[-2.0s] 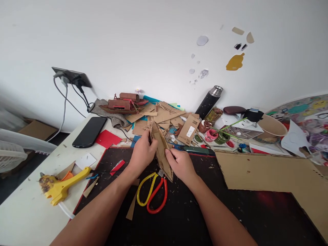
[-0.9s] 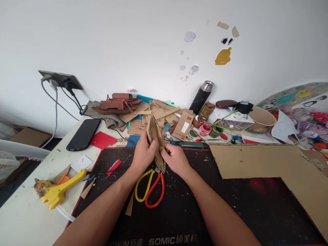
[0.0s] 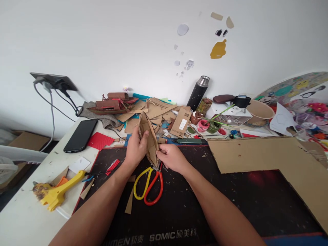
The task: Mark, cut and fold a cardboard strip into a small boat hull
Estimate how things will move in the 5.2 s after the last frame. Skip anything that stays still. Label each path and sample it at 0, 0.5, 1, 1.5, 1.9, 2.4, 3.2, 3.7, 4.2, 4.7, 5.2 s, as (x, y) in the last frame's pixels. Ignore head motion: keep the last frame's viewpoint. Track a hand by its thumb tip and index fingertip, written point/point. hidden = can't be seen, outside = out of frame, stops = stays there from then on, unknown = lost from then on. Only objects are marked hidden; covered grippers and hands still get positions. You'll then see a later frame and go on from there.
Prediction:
small cardboard boat hull: (150, 139) (150, 138) (150, 138) (151, 137) (148, 139) (158, 156) (155, 165) (155, 166) (154, 177) (145, 154) (140, 132)
left hand: (148, 131)/(147, 130) (148, 131)/(147, 131) (146, 130)/(147, 130) (148, 130)/(150, 129) (146, 131)/(149, 129) (165, 146)/(166, 140) (166, 143)/(168, 139) (166, 144)/(167, 139) (162, 137)/(168, 149) (133, 121)/(142, 126) (112, 126)/(124, 121)
right hand: (156, 152)/(161, 157) (157, 151)/(162, 157) (157, 150)/(162, 156) (156, 150)/(161, 156) (153, 148)/(153, 150) (171, 131)/(169, 138) (166, 136)/(164, 144) (170, 132)/(164, 138) (165, 136)/(163, 145) (169, 132)/(160, 136) (169, 136)/(158, 139)

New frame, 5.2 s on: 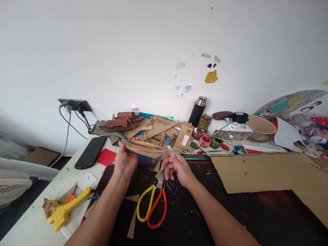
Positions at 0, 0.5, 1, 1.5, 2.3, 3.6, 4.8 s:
small cardboard boat hull: (145, 148) (165, 145) (176, 149) (178, 148) (178, 149) (180, 146) (174, 150)
left hand: (121, 142)/(132, 138) (146, 142)/(148, 139) (168, 159)/(162, 146) (167, 162)/(168, 159) (164, 159)/(165, 159) (173, 164)/(169, 160) (168, 159)/(173, 158)
right hand: (172, 152)/(162, 155) (187, 141)/(179, 151) (187, 142)/(178, 153) (188, 140)/(178, 152) (187, 140)/(178, 151) (185, 140)/(179, 150) (180, 145)/(173, 156)

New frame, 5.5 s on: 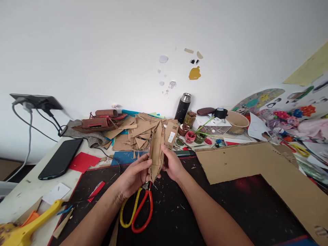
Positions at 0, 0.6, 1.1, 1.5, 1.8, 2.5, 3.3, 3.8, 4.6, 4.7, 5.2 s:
small cardboard boat hull: (157, 150) (159, 153) (162, 166) (152, 181) (144, 175) (144, 175) (145, 176) (145, 179) (148, 177) stops
left hand: (154, 161)/(157, 155) (156, 165)/(161, 159) (158, 177)/(165, 166) (154, 159)/(153, 148) (149, 153)/(144, 149) (148, 153)/(145, 152) (149, 154)/(148, 153) (149, 155)/(148, 154) (151, 155)/(146, 153) stops
right hand: (161, 144)/(156, 154) (169, 140)/(166, 154) (174, 137)/(172, 148) (158, 146)/(157, 153) (153, 150)/(151, 154) (150, 154)/(150, 159) (152, 155)/(153, 164) (152, 157)/(151, 162) (153, 155)/(153, 163) (153, 155)/(152, 163) (153, 151)/(150, 156)

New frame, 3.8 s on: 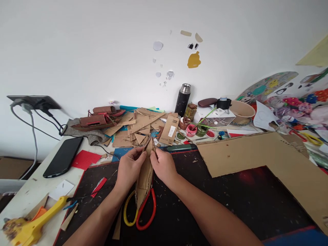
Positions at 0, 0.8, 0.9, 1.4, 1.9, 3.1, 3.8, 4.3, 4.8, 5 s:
small cardboard boat hull: (145, 174) (148, 172) (148, 172) (147, 174) (156, 168) (116, 142) (120, 144) (123, 144) stops
scissors with red and yellow handles: (145, 202) (145, 202) (145, 202) (145, 202) (145, 202) (145, 202) (136, 215) (140, 216) (149, 211) (153, 221)
left hand: (148, 151)/(148, 149) (150, 151)/(145, 149) (150, 150)/(144, 149) (151, 151)/(145, 150) (156, 152)/(164, 159) (108, 131)/(123, 132) (111, 135)/(124, 134) (114, 136)/(126, 135) (114, 135)/(127, 135) (115, 134)/(128, 136)
right hand: (152, 152)/(151, 157) (153, 151)/(153, 158) (152, 151)/(152, 158) (151, 146)/(150, 151) (170, 132)/(164, 138) (127, 186)/(131, 187) (155, 235)/(149, 228) (162, 234)/(155, 229) (166, 222)/(167, 205) (169, 221)/(168, 208)

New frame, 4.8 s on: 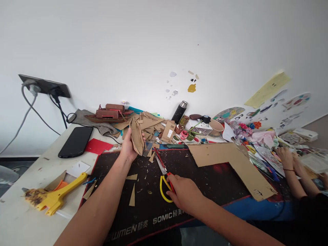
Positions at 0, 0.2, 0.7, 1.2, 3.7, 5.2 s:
small cardboard boat hull: (136, 136) (138, 136) (134, 136) (128, 134) (135, 110) (144, 114)
scissors with red and yellow handles: (165, 177) (167, 182) (169, 177) (163, 153) (160, 148) (165, 146)
left hand: (130, 128)/(141, 129) (132, 128)/(142, 131) (128, 129)/(137, 127) (123, 129)/(133, 126) (131, 106)/(133, 107) (148, 107)/(143, 112)
right hand: (169, 194)/(168, 184) (171, 193)/(169, 186) (169, 185)/(171, 185) (166, 149)/(153, 152) (153, 146)/(153, 151) (158, 140)/(159, 148)

